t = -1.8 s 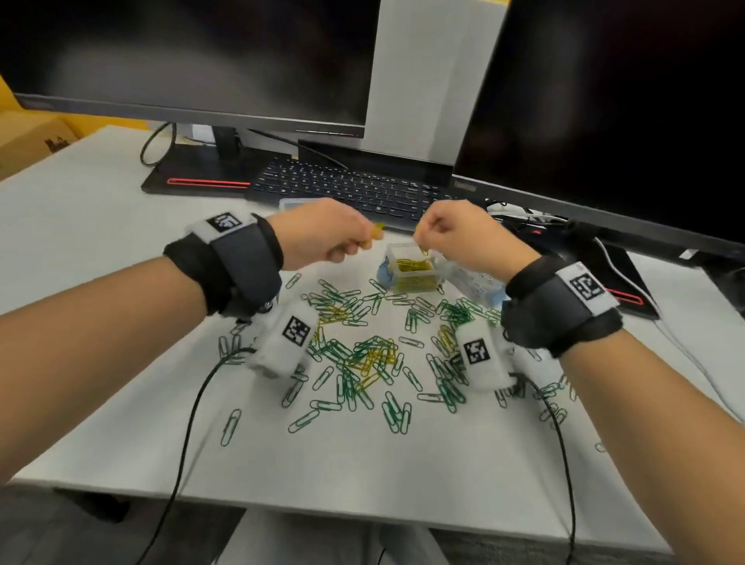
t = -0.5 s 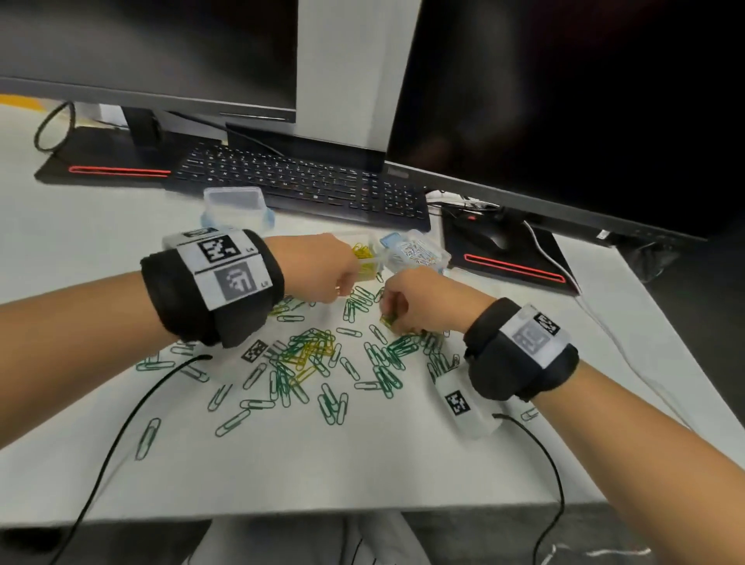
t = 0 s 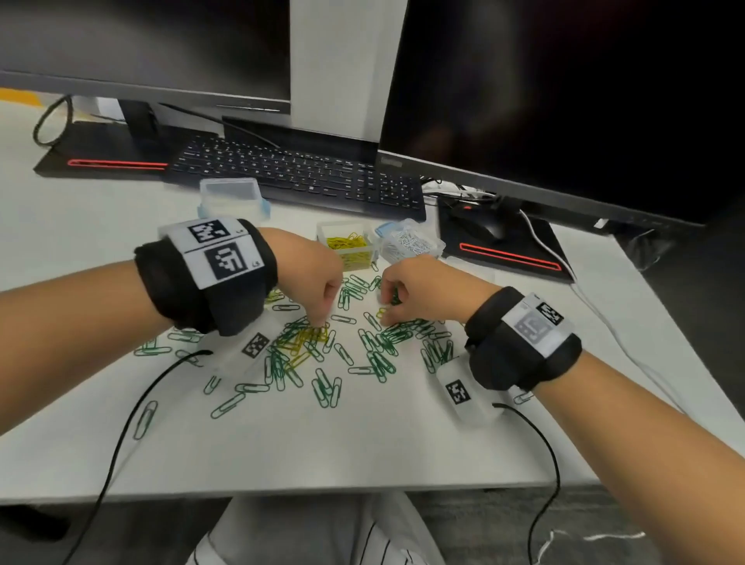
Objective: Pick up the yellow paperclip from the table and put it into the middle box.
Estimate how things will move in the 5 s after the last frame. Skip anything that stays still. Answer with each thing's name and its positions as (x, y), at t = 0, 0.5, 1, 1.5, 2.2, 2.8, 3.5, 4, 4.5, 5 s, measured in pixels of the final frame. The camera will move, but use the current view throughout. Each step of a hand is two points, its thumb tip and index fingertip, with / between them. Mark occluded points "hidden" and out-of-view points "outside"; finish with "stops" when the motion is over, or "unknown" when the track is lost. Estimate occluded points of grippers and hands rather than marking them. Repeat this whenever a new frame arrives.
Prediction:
small bunch of yellow paperclips: hidden (347, 289) (344, 279) (340, 268) (328, 274) (329, 295) (324, 278) (320, 265) (340, 237) hidden
left hand: (329, 322)/(323, 311) (306, 337)/(294, 332) (282, 278)/(298, 275) (282, 339)/(272, 330) (272, 338)/(263, 335) (294, 310)/(278, 314) (273, 272)/(287, 268) (320, 188)/(330, 198) (269, 220)/(273, 231) (250, 313)/(232, 302)
right hand: (381, 313)/(385, 301) (344, 275)/(332, 275) (321, 324)/(335, 325) (331, 252)/(328, 259) (318, 262)/(323, 265) (305, 290)/(312, 295) (308, 305)/(322, 318) (297, 224)/(282, 226) (368, 165)/(350, 178) (252, 305)/(263, 285)

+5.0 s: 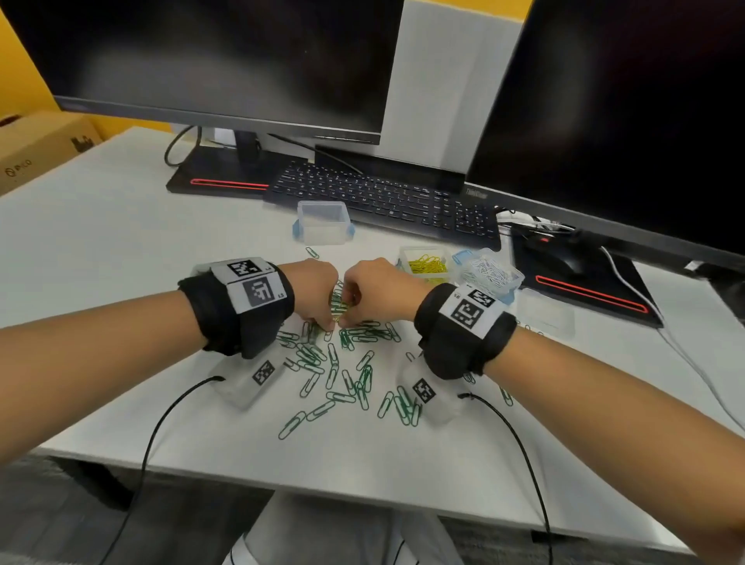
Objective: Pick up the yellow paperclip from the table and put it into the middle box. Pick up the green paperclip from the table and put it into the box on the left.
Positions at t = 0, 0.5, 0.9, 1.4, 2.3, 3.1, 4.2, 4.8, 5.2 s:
linked yellow paperclips: hidden (322, 289) (353, 261) (405, 241) (442, 210) hidden hidden hidden hidden
left hand: (336, 326)/(322, 314) (327, 281)/(333, 284) (348, 264)/(360, 256) (394, 240)/(401, 231) (438, 199)/(443, 199) (409, 265)/(422, 245) (400, 263)/(418, 245) (342, 199)/(352, 194) (317, 234)/(331, 224)
right hand: (339, 319)/(348, 301) (372, 286)/(366, 278) (353, 272)/(358, 283) (412, 247)/(410, 268) (443, 220)/(440, 242) (415, 263)/(406, 264) (421, 236)/(415, 244) (448, 278)/(437, 281) (376, 285)/(358, 271)

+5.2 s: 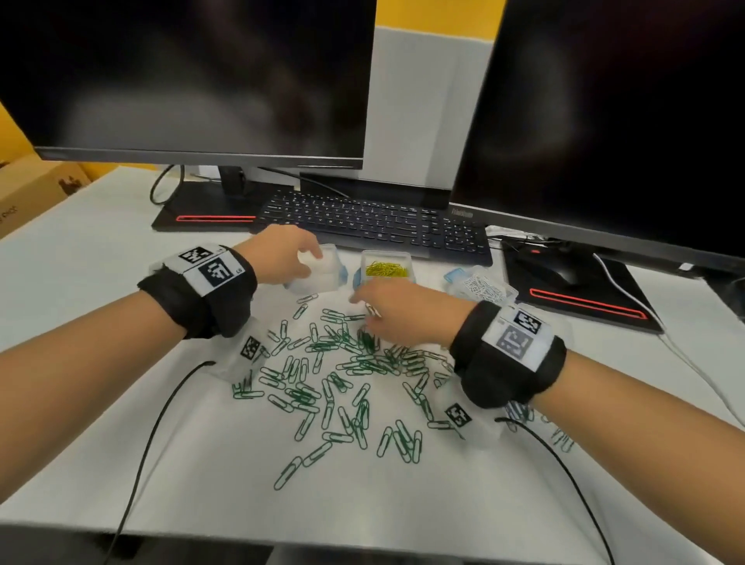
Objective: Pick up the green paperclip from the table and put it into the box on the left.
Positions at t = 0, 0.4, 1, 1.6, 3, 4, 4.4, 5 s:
clear plastic box with blue latches: (318, 269) (306, 293) (306, 293) (306, 293) (306, 293) (310, 300) (298, 290) (298, 290)
bunch of green paperclips: hidden hidden (346, 387) (378, 359) (325, 298) (305, 292) (298, 289) (298, 289)
left hand: (305, 266)/(319, 254) (220, 373)/(250, 332) (269, 480)/(281, 393) (368, 391)/(365, 348) (324, 281)/(323, 278) (307, 301)/(315, 291) (312, 368)/(314, 341) (382, 365)/(385, 348)
right hand: (368, 315)/(349, 300) (316, 324)/(300, 315) (531, 415)/(508, 347) (384, 400)/(376, 342) (332, 291)/(336, 289) (382, 307)/(365, 292) (362, 355)/(328, 330) (494, 343)/(482, 334)

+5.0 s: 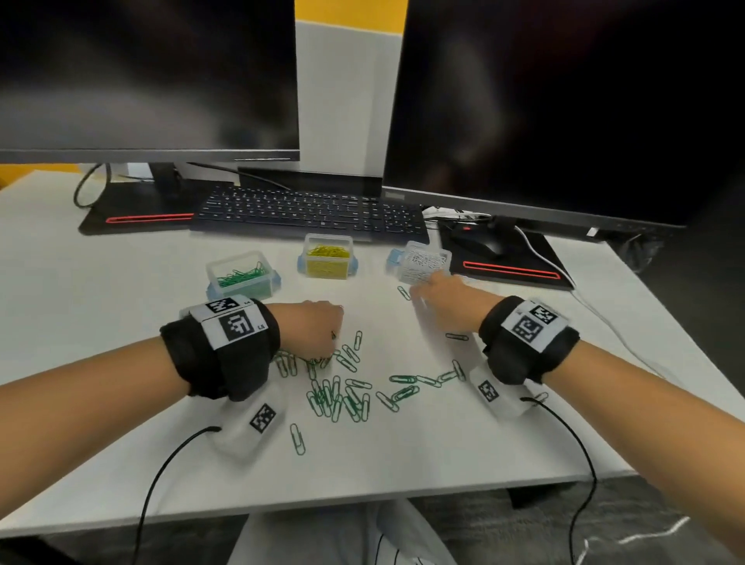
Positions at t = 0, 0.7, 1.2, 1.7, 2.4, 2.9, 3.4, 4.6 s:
bunch of green paperclips: hidden hidden hidden (364, 376) (332, 357) (304, 350) (287, 312) (234, 275)
left hand: (330, 340)/(333, 326) (416, 342)/(421, 321) (382, 372)/(385, 335) (355, 376)/(361, 319) (330, 403)/(312, 334) (307, 390)/(292, 335) (282, 326)/(274, 320) (270, 359)/(243, 338)
right hand: (431, 310)/(421, 304) (562, 403)/(559, 377) (415, 360)/(405, 351) (448, 356)/(424, 329) (335, 398)/(342, 360) (316, 394)/(301, 331) (286, 324)/(290, 310) (269, 346)/(268, 312)

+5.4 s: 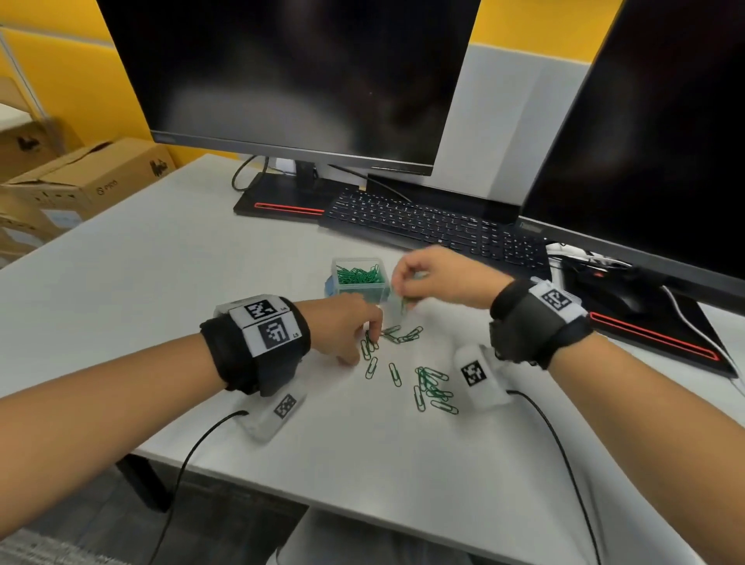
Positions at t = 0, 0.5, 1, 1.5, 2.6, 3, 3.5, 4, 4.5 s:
clear plastic box with blue latches: (357, 280) (357, 280) (357, 280) (357, 280) (357, 280) (357, 280) (357, 280) (357, 280) (378, 286)
left hand: (364, 356)/(377, 336) (377, 361)/(382, 346) (383, 360)/(384, 356) (361, 271)/(356, 248) (382, 362)/(390, 349) (386, 362)/(383, 357) (376, 260)/(371, 253) (340, 292)/(350, 278) (345, 286)/(348, 282)
right hand: (395, 290)/(394, 291) (412, 311)/(398, 310) (406, 360)/(411, 347) (403, 319)/(406, 314) (428, 373)/(418, 370) (421, 355)/(416, 343) (386, 255)/(385, 249) (437, 348)/(435, 343) (403, 347)/(390, 346)

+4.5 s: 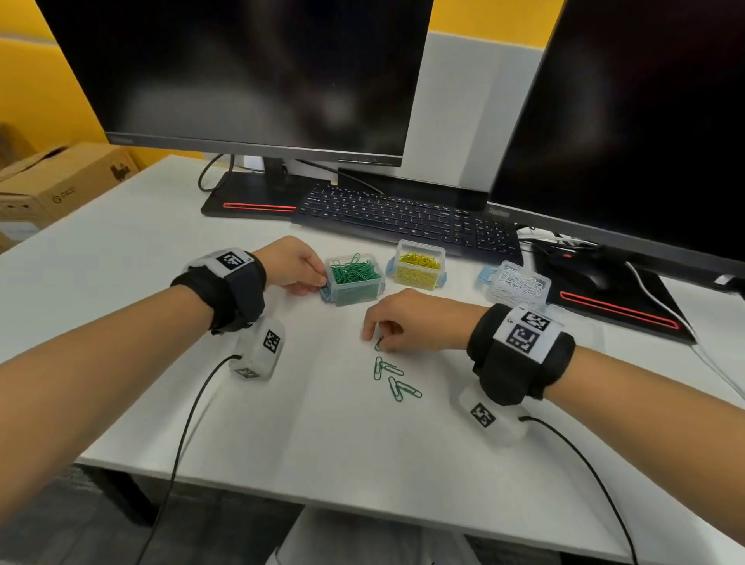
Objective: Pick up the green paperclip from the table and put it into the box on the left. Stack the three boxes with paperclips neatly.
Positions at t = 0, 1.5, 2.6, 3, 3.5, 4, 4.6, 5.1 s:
clear plastic box with blue latches: (353, 280) (411, 305) (413, 310) (441, 324) (446, 325) (441, 326) (439, 329) (474, 328)
clear plastic lid: (577, 331) (577, 331) (577, 331) (568, 329) (460, 308) (450, 312) (450, 315) (488, 313)
left hand: (321, 281)/(323, 277) (386, 370)/(390, 355) (419, 295)/(404, 267) (432, 342)/(435, 293) (426, 346)/(427, 319) (412, 308)/(413, 309) (438, 316)/(428, 307) (473, 317)/(459, 308)
right hand: (381, 338)/(368, 338) (397, 390)/(401, 376) (487, 268)/(488, 265) (567, 359)/(566, 314) (453, 339)/(443, 289) (449, 340)/(436, 288) (449, 313)/(456, 320) (482, 306)/(511, 308)

